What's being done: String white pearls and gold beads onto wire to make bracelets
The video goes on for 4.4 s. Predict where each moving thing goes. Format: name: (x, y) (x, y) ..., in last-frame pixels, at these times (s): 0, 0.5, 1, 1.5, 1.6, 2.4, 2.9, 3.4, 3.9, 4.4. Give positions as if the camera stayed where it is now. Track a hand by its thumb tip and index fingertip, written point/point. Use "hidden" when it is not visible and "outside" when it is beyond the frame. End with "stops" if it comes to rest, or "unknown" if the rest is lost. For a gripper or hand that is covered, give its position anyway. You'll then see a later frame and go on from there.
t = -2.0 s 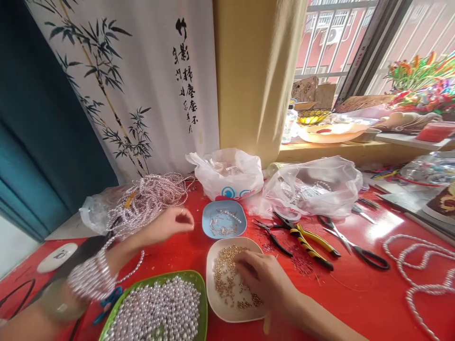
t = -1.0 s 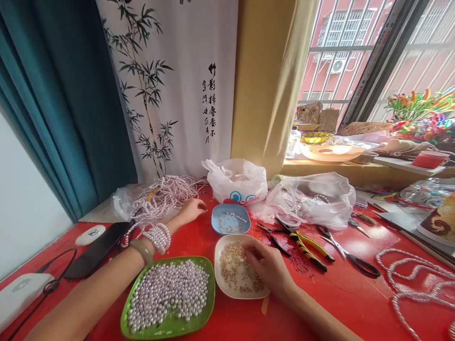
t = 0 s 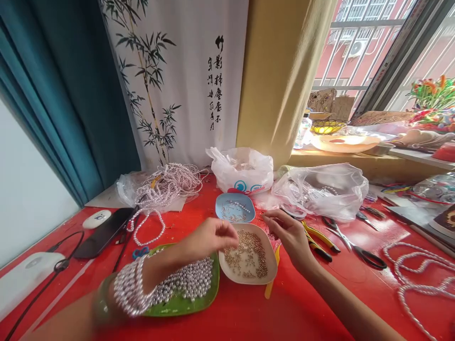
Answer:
thin beading wire: (263, 217) (269, 204) (247, 226) (237, 236) (236, 238) (237, 241) (237, 242) (236, 243) (235, 245) (233, 246)
white pearl: hidden hidden hidden (232, 230) (233, 231) (231, 234) (233, 236) (232, 237) (233, 241) (231, 244)
left hand: (240, 246)/(238, 246) outside (231, 273)/(232, 272) (231, 231)/(233, 229) (233, 233)/(234, 231) (231, 235)/(231, 234) (233, 238)/(229, 238) (233, 239)/(229, 239) (234, 241)/(229, 239) (236, 245)/(231, 242)
right hand: (265, 219)/(263, 221) (271, 204)/(270, 206) (249, 225)/(248, 230) (238, 236)/(239, 245) (238, 238)/(241, 250) (243, 243)/(244, 252) (244, 245)/(244, 254) (243, 245)/(244, 255) (239, 245)/(237, 255) (236, 244)/(234, 253)

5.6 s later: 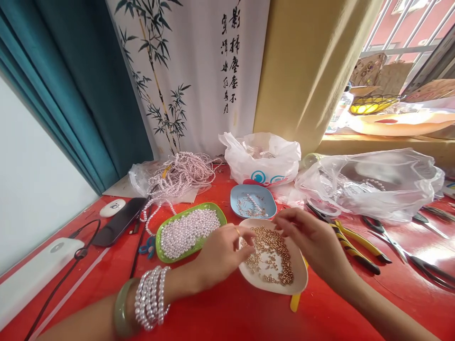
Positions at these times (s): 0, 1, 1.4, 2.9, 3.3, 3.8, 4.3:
thin beading wire: (274, 220) (266, 231) (271, 227) (270, 226) (270, 226) (270, 227) (265, 237)
left hand: (256, 250)/(259, 239) (248, 244)/(256, 242) (246, 250)/(250, 252) (249, 237)/(259, 239) (250, 236)/(253, 244) (251, 237)/(254, 241) (259, 230)/(255, 227)
right hand: (278, 219)/(277, 224) (270, 233)/(270, 240) (275, 227)/(275, 234) (273, 226)/(274, 234) (272, 225)/(273, 234) (273, 226)/(273, 234) (269, 239)/(270, 248)

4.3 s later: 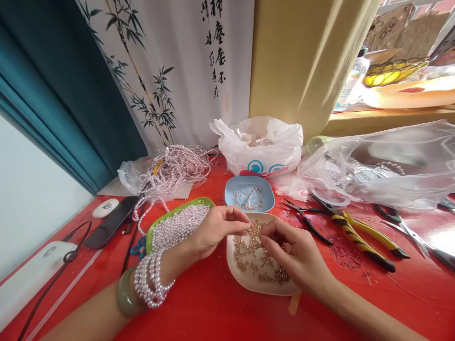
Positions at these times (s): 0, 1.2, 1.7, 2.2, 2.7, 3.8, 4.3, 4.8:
thin beading wire: (259, 236) (255, 237) (256, 237) (255, 237) (256, 233) (267, 223) (268, 222) (258, 238)
left hand: (253, 228)/(249, 225) (253, 226)/(250, 224) (253, 226)/(250, 225) (252, 226)/(249, 225) (252, 223)/(254, 221) (211, 216)/(214, 216) (209, 214)/(212, 215) (252, 231)/(249, 228)
right hand: (264, 238)/(266, 248) (262, 239)/(262, 250) (263, 239)/(261, 250) (261, 238)/(261, 249) (259, 234)/(257, 242) (270, 223)/(271, 213) (272, 225)/(268, 226) (264, 241)/(264, 254)

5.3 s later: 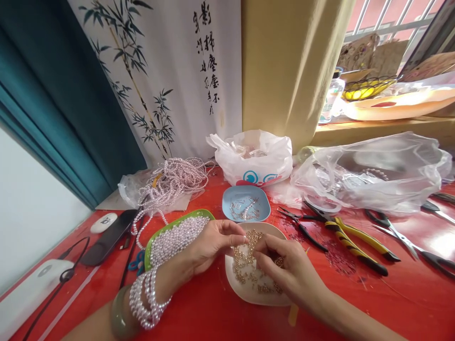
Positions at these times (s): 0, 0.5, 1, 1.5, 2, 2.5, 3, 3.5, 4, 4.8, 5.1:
thin beading wire: (252, 249) (251, 251) (252, 251) (251, 250) (253, 245) (258, 233) (261, 230) (253, 244) stops
white pearl: (246, 238) (247, 239) (249, 244) (250, 246) (252, 244) hidden hidden hidden hidden hidden hidden
left hand: (249, 240)/(243, 239) (250, 243)/(243, 238) (251, 247)/(246, 241) (252, 249)/(248, 246) (251, 246)/(252, 245) (238, 261)/(240, 258) (238, 254)/(241, 257) (247, 235)/(246, 236) stops
right hand: (261, 255)/(261, 268) (259, 255)/(260, 268) (260, 253)/(262, 266) (254, 249)/(252, 262) (252, 244)/(250, 251) (262, 233)/(260, 239) (264, 232)/(263, 235) (256, 246)/(257, 256) (260, 249)/(259, 260) stops

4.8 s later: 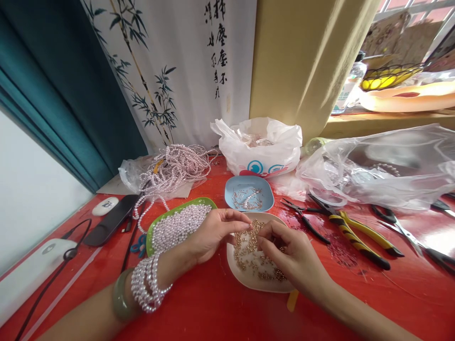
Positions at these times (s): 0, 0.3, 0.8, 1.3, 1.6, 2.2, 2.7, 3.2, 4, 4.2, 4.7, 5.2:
white pearl: hidden hidden hidden hidden hidden hidden hidden hidden (243, 216) (251, 222) stops
left hand: (251, 227)/(250, 225) (250, 227)/(250, 225) (249, 226)/(250, 225) (250, 227)/(251, 225) (251, 228)/(251, 227) (253, 229)/(251, 227) (239, 226)/(243, 225) (212, 219)/(215, 221) (244, 218)/(244, 216) (252, 227)/(251, 223) stops
right hand: (262, 238)/(264, 249) (262, 237)/(263, 249) (261, 239)/(262, 249) (262, 239)/(264, 249) (262, 240)/(263, 249) (258, 234)/(255, 242) (260, 230)/(258, 237) (259, 230)/(259, 238) (262, 230)/(261, 238) (257, 235)/(257, 246) (260, 234)/(261, 248) (261, 236)/(264, 251)

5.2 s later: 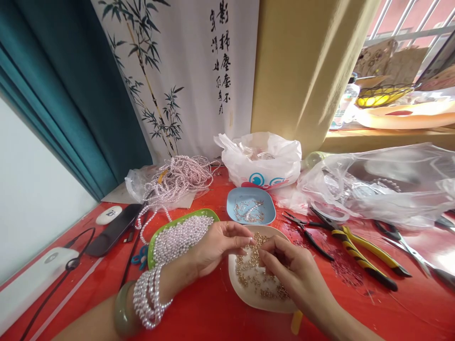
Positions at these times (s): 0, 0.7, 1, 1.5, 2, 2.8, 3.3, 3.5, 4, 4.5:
thin beading wire: (258, 249) (257, 248) (256, 249) (254, 243) (255, 256) (274, 225) (267, 234) (267, 236) (260, 246) (257, 253)
left hand: (254, 242)/(251, 239) (255, 242)/(252, 241) (258, 248)/(254, 246) (250, 236)/(251, 240) (252, 252)/(256, 253) (249, 262)/(250, 264) (241, 252)/(247, 259) (239, 258)/(242, 263) (247, 248)/(247, 250) (251, 242)/(251, 241)
right hand: (262, 250)/(265, 267) (262, 249)/(258, 258) (260, 250)/(255, 257) (259, 247)/(255, 243) (260, 255)/(254, 260) (279, 228)/(274, 230) (271, 238)/(265, 236) (270, 237)/(262, 236) (262, 247)/(259, 239) (264, 256)/(263, 267)

